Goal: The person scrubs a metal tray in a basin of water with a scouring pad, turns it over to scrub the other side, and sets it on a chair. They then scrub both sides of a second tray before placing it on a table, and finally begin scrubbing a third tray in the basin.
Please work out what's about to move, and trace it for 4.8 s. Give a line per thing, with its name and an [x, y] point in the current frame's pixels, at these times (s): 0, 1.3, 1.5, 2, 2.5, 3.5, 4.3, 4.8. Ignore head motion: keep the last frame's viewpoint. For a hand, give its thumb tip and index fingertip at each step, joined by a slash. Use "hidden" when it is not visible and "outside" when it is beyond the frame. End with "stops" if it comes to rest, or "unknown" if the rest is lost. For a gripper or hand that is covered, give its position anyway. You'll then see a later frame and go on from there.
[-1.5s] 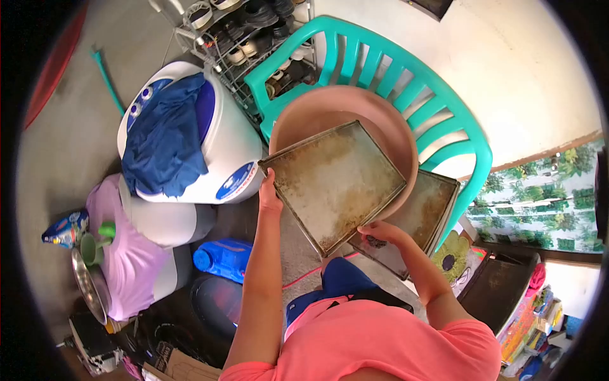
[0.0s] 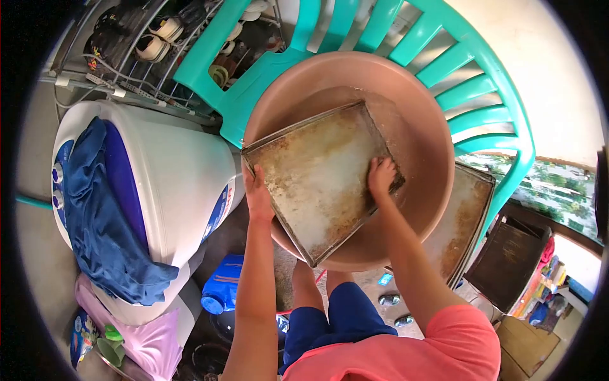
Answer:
dark scouring pad: [380, 163] [351, 215] [395, 178] [352, 213] [361, 205] [356, 125] [358, 118] [357, 108]
right hand: [373, 160]/[382, 158] [358, 222]/[358, 204] [397, 183]/[395, 170] [364, 225]/[357, 206] [370, 216]/[366, 198] [357, 137]/[353, 119] [360, 130]/[358, 112] [359, 116]/[358, 105]

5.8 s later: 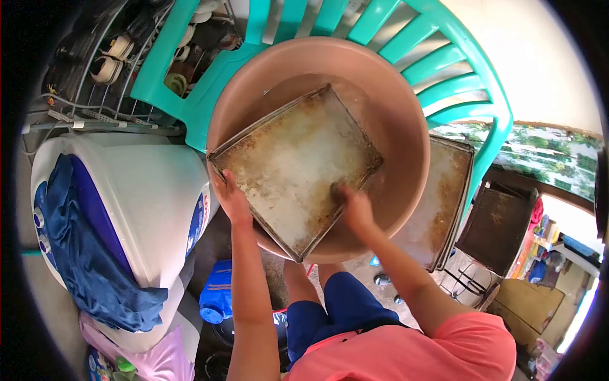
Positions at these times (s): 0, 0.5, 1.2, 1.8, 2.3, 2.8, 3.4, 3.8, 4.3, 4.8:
dark scouring pad: [337, 190] [329, 203] [342, 187] [331, 195] [362, 161] [335, 142] [329, 180] [354, 151] [371, 158] [369, 162]
right hand: [349, 205]/[342, 188] [345, 209]/[337, 192] [350, 198]/[343, 183] [343, 205]/[338, 189] [369, 171]/[365, 159] [342, 149]/[337, 137] [341, 192]/[333, 175] [359, 161]/[356, 147] [375, 164]/[372, 155] [373, 171]/[371, 161]

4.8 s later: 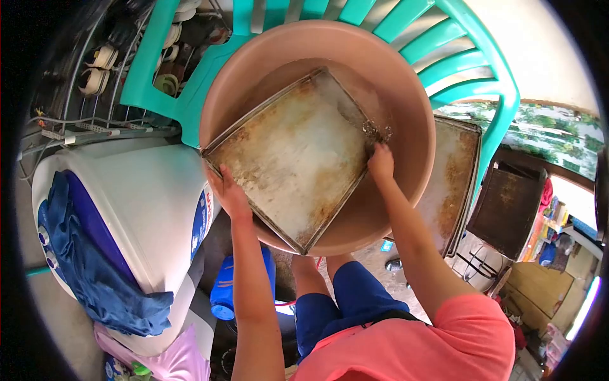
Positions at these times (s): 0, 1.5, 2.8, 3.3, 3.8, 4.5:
dark scouring pad: [372, 147] [275, 125] [286, 111] [278, 110] [377, 135] [366, 121]
left hand: [221, 164]/[203, 156] [209, 171]/[211, 158] [227, 164]/[207, 154] stops
right hand: [377, 155]/[374, 145] [286, 137]/[279, 121] [303, 122]/[290, 109] [296, 124]/[279, 107] [380, 141]/[376, 127] [371, 128]/[365, 116]

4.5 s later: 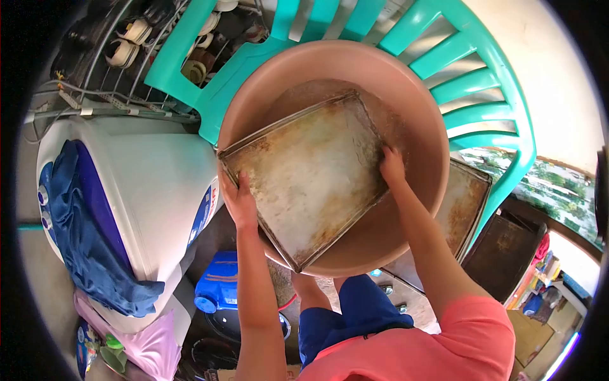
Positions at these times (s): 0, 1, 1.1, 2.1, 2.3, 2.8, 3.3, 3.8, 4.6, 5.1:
dark scouring pad: [383, 151] [304, 214] [331, 191] [388, 177] [362, 201] [361, 200] [312, 222] [365, 189] [285, 136] [275, 143]
left hand: [243, 172]/[223, 158] [243, 170]/[222, 155] [244, 171]/[222, 155] [244, 171]/[219, 158] [244, 170]/[219, 155] [244, 172]/[220, 157] [245, 171]/[220, 155] [244, 170]/[220, 156] [219, 180]/[221, 163] [222, 179]/[225, 158]
right hand: [387, 160]/[383, 147] [319, 219]/[312, 204] [341, 199]/[336, 186] [388, 185]/[389, 172] [364, 211]/[364, 198] [366, 212]/[365, 198] [323, 235]/[317, 219] [371, 203]/[371, 186] [292, 155]/[284, 133] [281, 155]/[276, 138]

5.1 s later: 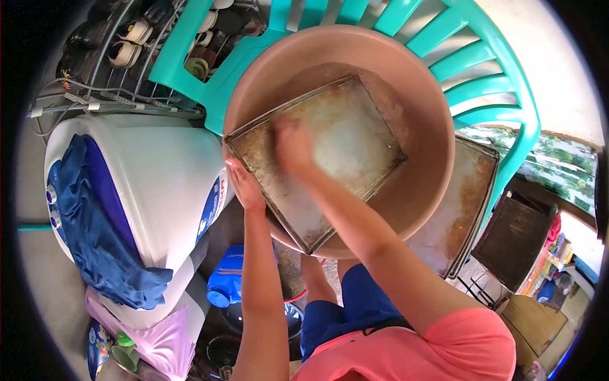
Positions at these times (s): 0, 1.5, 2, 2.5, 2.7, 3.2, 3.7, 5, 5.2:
dark scouring pad: [279, 125] [317, 112] [294, 153] [346, 112] [299, 138] [322, 111] [376, 124] [343, 191] [307, 231]
left hand: [228, 159]/[231, 142] [247, 150]/[230, 139] [245, 151]/[229, 140] [247, 151]/[227, 141] [247, 151]/[227, 141] [246, 151]/[228, 139] [245, 150]/[229, 138] [249, 154]/[228, 139] [239, 153]/[228, 140]
right hand: [286, 136]/[280, 121] [329, 118]/[327, 106] [304, 163]/[298, 149] [354, 125]/[346, 107] [304, 148]/[305, 135] [330, 120]/[329, 110] [377, 127]/[377, 117] [345, 207]/[344, 185] [316, 248]/[303, 232]

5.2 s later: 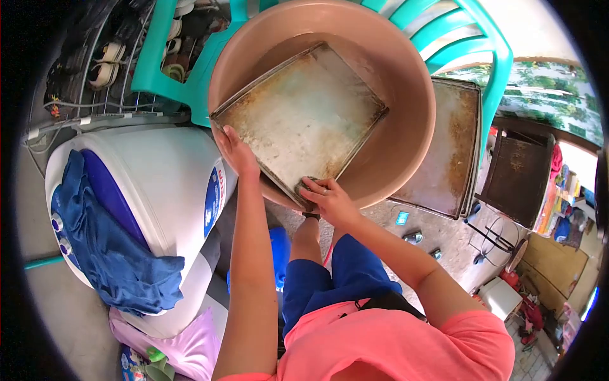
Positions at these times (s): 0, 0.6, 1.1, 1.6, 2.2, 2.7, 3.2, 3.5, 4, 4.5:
stained rectangular metal tray: [302, 122] [297, 120] [293, 115] [289, 114] [291, 112] [291, 112] [293, 118] [293, 117] [291, 113] [295, 116]
dark scouring pad: [305, 188] [263, 141] [376, 105] [328, 51] [301, 65] [239, 108] [270, 86] [234, 117] [315, 104] [367, 88]
left hand: [226, 127]/[214, 121] [220, 128]/[215, 120] [237, 122]/[215, 116] [236, 126]/[213, 117] [228, 122]/[214, 119] [218, 128]/[217, 121] [221, 135]/[219, 133] [222, 134]/[220, 130] [231, 123]/[216, 118] [237, 126]/[218, 118]
right hand: [318, 203]/[302, 189] [282, 153]/[266, 139] [379, 114]/[376, 101] [332, 57]/[327, 50] [307, 73]/[295, 63] [258, 115]/[235, 107] [278, 92]/[267, 85] [259, 119]/[236, 112] [331, 120]/[313, 103] [376, 102]/[367, 85]

